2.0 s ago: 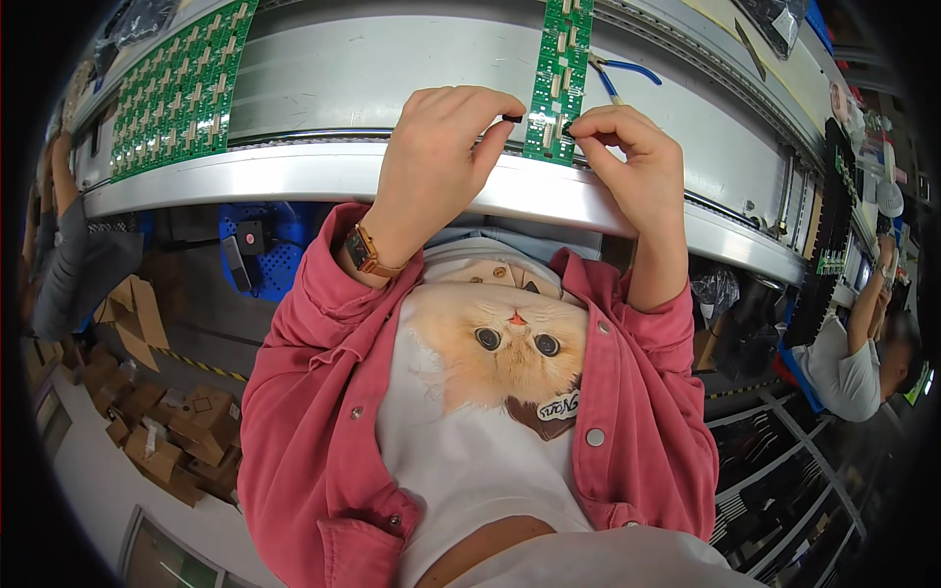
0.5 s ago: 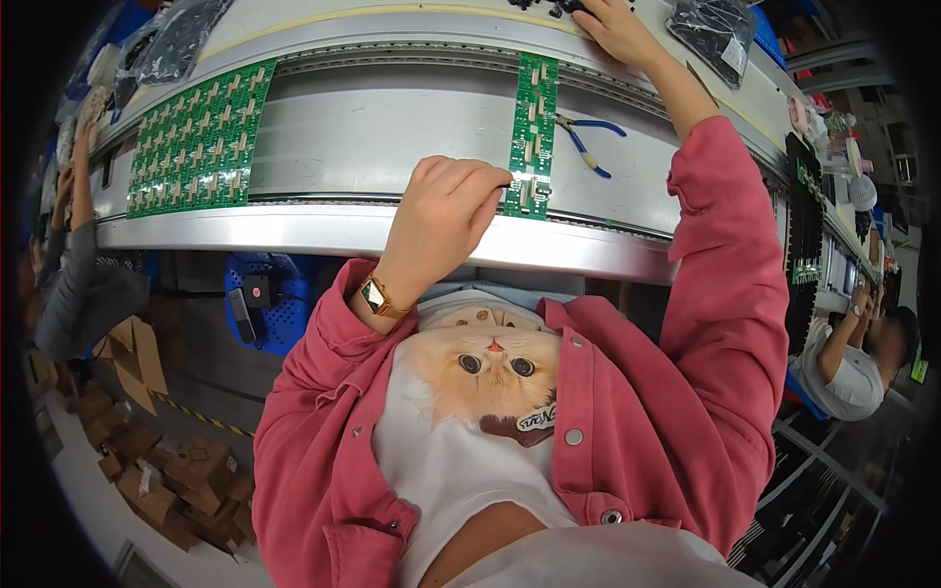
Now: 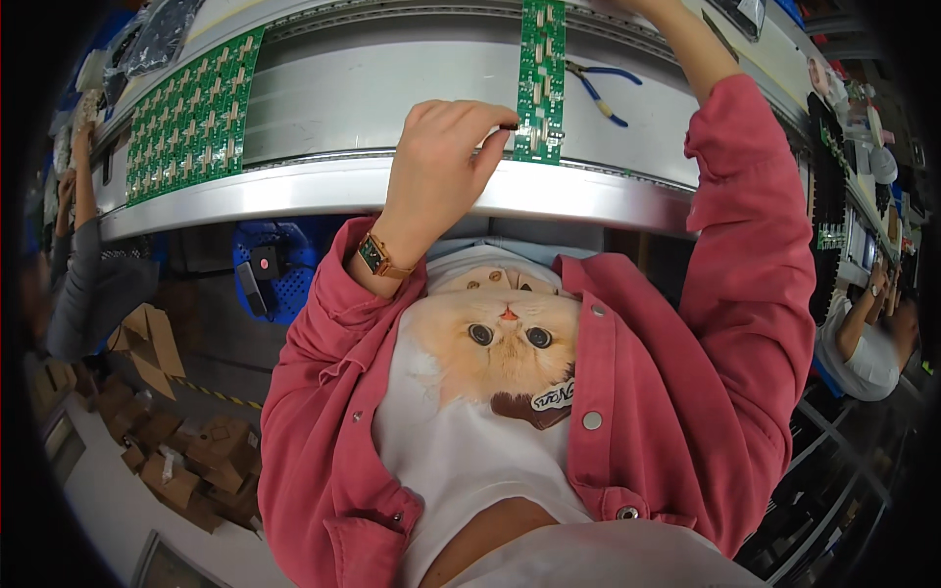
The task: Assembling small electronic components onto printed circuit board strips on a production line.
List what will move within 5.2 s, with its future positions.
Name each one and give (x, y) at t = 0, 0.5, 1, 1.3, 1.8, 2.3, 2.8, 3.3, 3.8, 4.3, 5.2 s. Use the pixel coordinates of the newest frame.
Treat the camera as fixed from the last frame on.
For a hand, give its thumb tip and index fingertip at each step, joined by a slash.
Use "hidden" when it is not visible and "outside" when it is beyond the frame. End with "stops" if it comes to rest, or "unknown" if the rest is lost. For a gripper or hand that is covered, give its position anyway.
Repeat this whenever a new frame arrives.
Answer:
small black capacitor: hidden hidden (600, 59) (594, 115) (565, 111) (562, 106) (546, 115) (540, 122) (535, 116) stops
left hand: (499, 141)/(513, 128) (509, 142)/(516, 134) (506, 143)/(513, 135) (501, 144)/(512, 133) outside outside (491, 68)/(505, 62) (471, 152)/(484, 140) (483, 149)/(491, 137) (488, 144)/(496, 138) (490, 143)/(496, 141)
right hand: outside outside (615, 82)/(600, 59) (596, 132)/(587, 105) (568, 133)/(560, 109) (566, 115)/(556, 97) (557, 122)/(544, 108) (555, 126)/(541, 116) (598, 88)/(585, 73) outside outside

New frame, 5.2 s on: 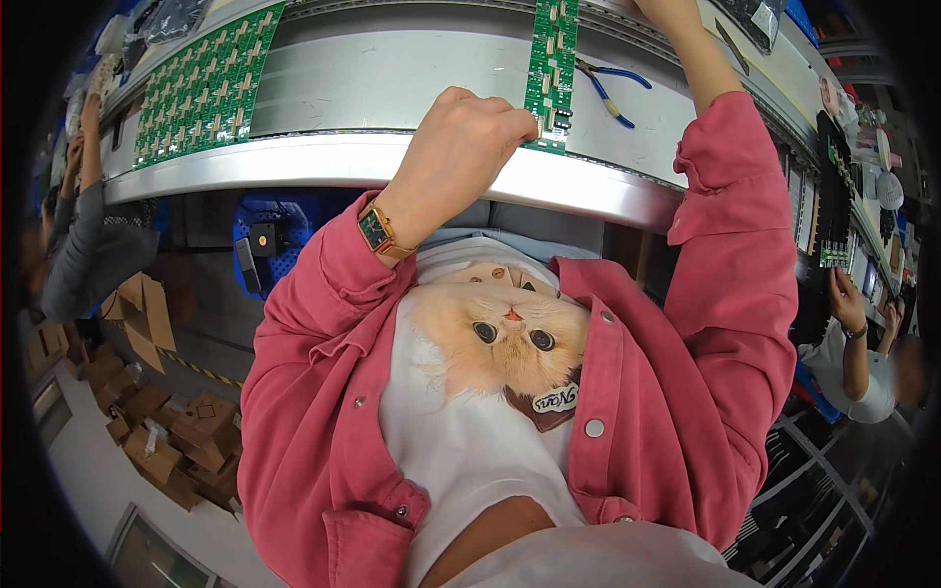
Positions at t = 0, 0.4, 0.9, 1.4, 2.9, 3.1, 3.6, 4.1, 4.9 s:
small black capacitor: hidden hidden hidden (585, 16) (558, 76) stops
small black capacitor: hidden hidden hidden hidden hidden hidden (543, 2) (538, 61) (536, 72)
left hand: (516, 134)/(521, 133) (512, 136)/(517, 131) (497, 96)/(508, 82) outside outside outside outside (515, 65)/(522, 62) (523, 71)/(523, 70)
right hand: outside outside outside (599, 25)/(582, 8) (579, 85)/(568, 77) (581, 86)/(568, 77) (621, 12)/outside outside outside

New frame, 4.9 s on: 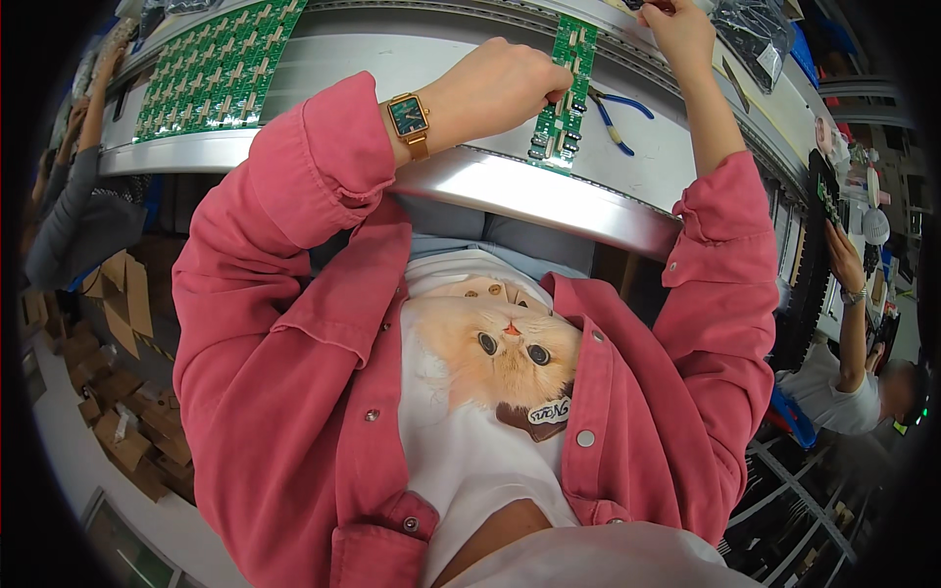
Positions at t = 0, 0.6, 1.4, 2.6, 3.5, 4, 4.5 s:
small black capacitor: (635, 4) (627, 18) (580, 86) (583, 98) stops
small black capacitor: hidden hidden hidden (555, 53) (551, 109) stops
small black capacitor: hidden hidden hidden hidden hidden (645, 1) (602, 58)
left hand: (542, 94)/(543, 93) (542, 94)/(544, 94) outside (543, 53)/(555, 57) (544, 105)/(540, 106) (539, 107)/(541, 104) outside
right hand: (650, 17)/(645, 14) (623, 30)/(613, 20) (594, 93)/(585, 83) (647, 24)/(638, 14) (642, 17)/(638, 16) (646, 16)/(642, 12) (611, 62)/(602, 48)

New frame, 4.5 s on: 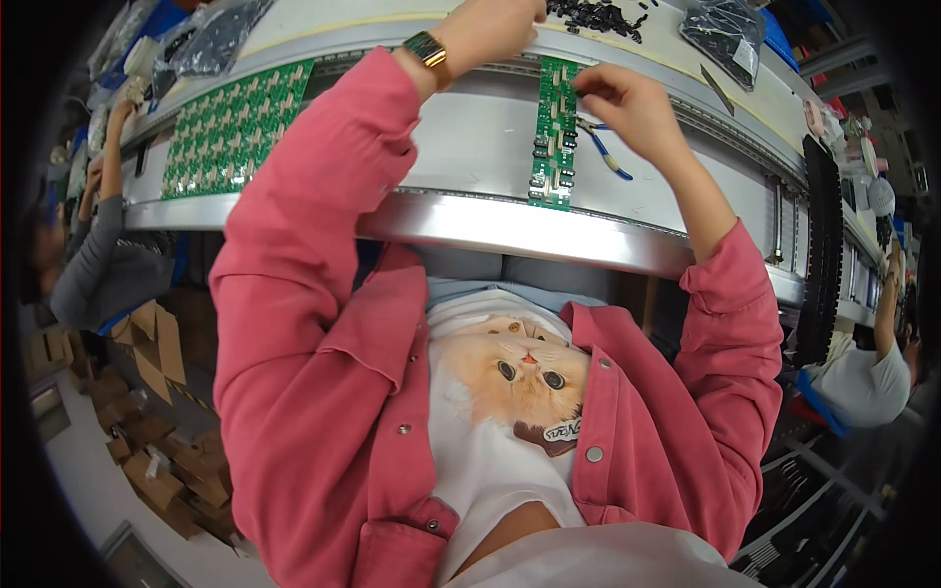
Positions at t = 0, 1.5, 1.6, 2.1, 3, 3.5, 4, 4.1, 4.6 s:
small black capacitor: (579, 93) (570, 113) stops
small black capacitor: hidden hidden hidden (549, 40) (548, 82) (543, 95) (543, 108) stops
left hand: (527, 38)/(533, 34) (532, 16)/(528, 16) (536, 18)/(538, 16) (548, 48)/(558, 40) (538, 88)/(543, 84) (534, 96)/(540, 90) (532, 107)/(536, 104) (532, 106)/(536, 103) (511, 63)/(516, 53)
right hand: (590, 95)/(579, 82) (576, 122)/(566, 116) (578, 121)/(569, 115) (589, 114)/(580, 107) (586, 113)/(575, 109) (638, 43)/(637, 41) (636, 41)/(634, 43) (635, 42)/(632, 43) (611, 50)/(600, 40)

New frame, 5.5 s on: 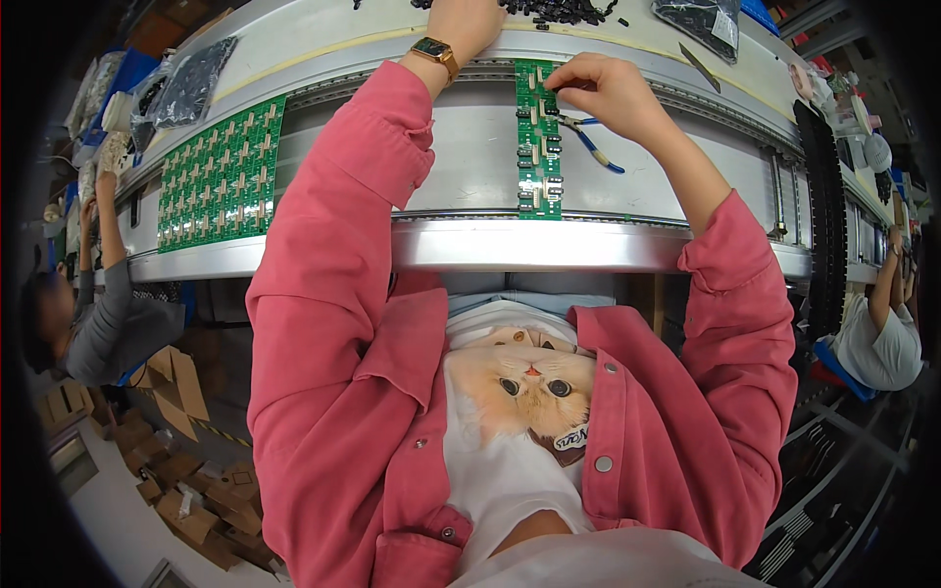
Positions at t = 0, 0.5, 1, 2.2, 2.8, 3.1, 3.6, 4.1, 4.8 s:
small black capacitor: hidden (513, 8) (513, 47) (508, 87) (518, 115) (522, 125) stops
small black capacitor: hidden hidden hidden hidden hidden hidden (590, 16) (561, 64) (549, 78)
left hand: (495, 13)/(489, 16) (507, 15)/(506, 14) (511, 56)/(518, 44) (495, 87)/(502, 81) (507, 117)/(515, 109) (512, 125)/(522, 118) (509, 124)/(518, 118) (455, 19)/(459, 7) (479, 20)/(483, 9)
right hand: (565, 93)/(550, 81) (565, 95)/(547, 87) (566, 95)/(552, 86) (564, 98)/(554, 95) (589, 24)/(592, 29) (592, 28)/(594, 33) (582, 27)/(580, 24) (568, 72)/(552, 60) (562, 80)/(550, 73)

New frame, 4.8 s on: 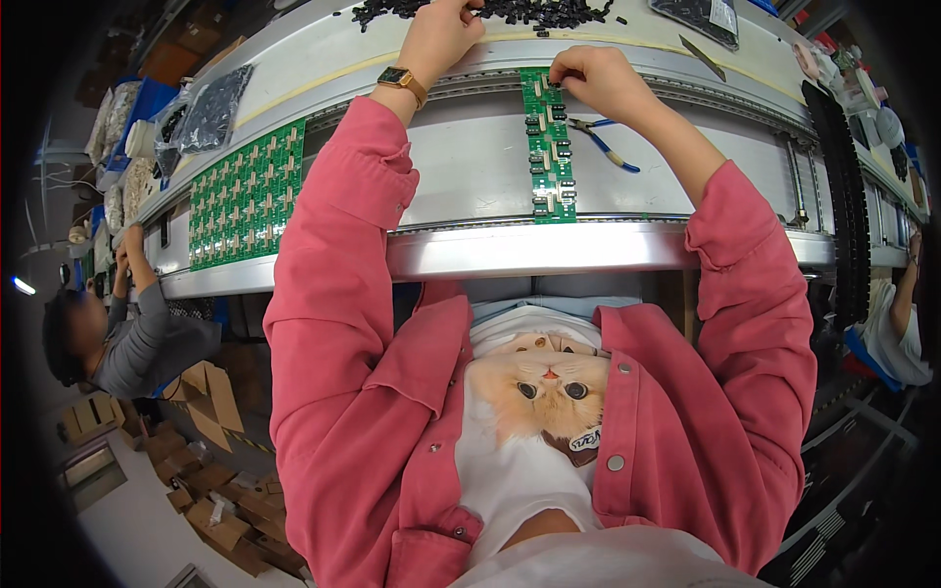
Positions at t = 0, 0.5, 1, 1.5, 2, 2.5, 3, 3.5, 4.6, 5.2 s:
small black capacitor: (475, 12) (486, 30) (505, 57) (510, 69) (513, 73) (516, 77) (523, 81) stops
small black capacitor: hidden hidden hidden hidden hidden hidden hidden (610, 17) (565, 52) (553, 77)
left hand: (481, 32)/(484, 21) (492, 41)/(494, 30) (505, 65)/(512, 58) (509, 76)/(516, 69) unknown
right hand: (568, 84)/(556, 79) (557, 78)/(547, 72) (570, 79)/(556, 71) (567, 84)/(552, 79) (566, 84)/(553, 82) (567, 85)/(555, 81) (625, 26)/(615, 11) (618, 20)/(611, 10) (573, 62)/(561, 53) (566, 73)/(553, 71)

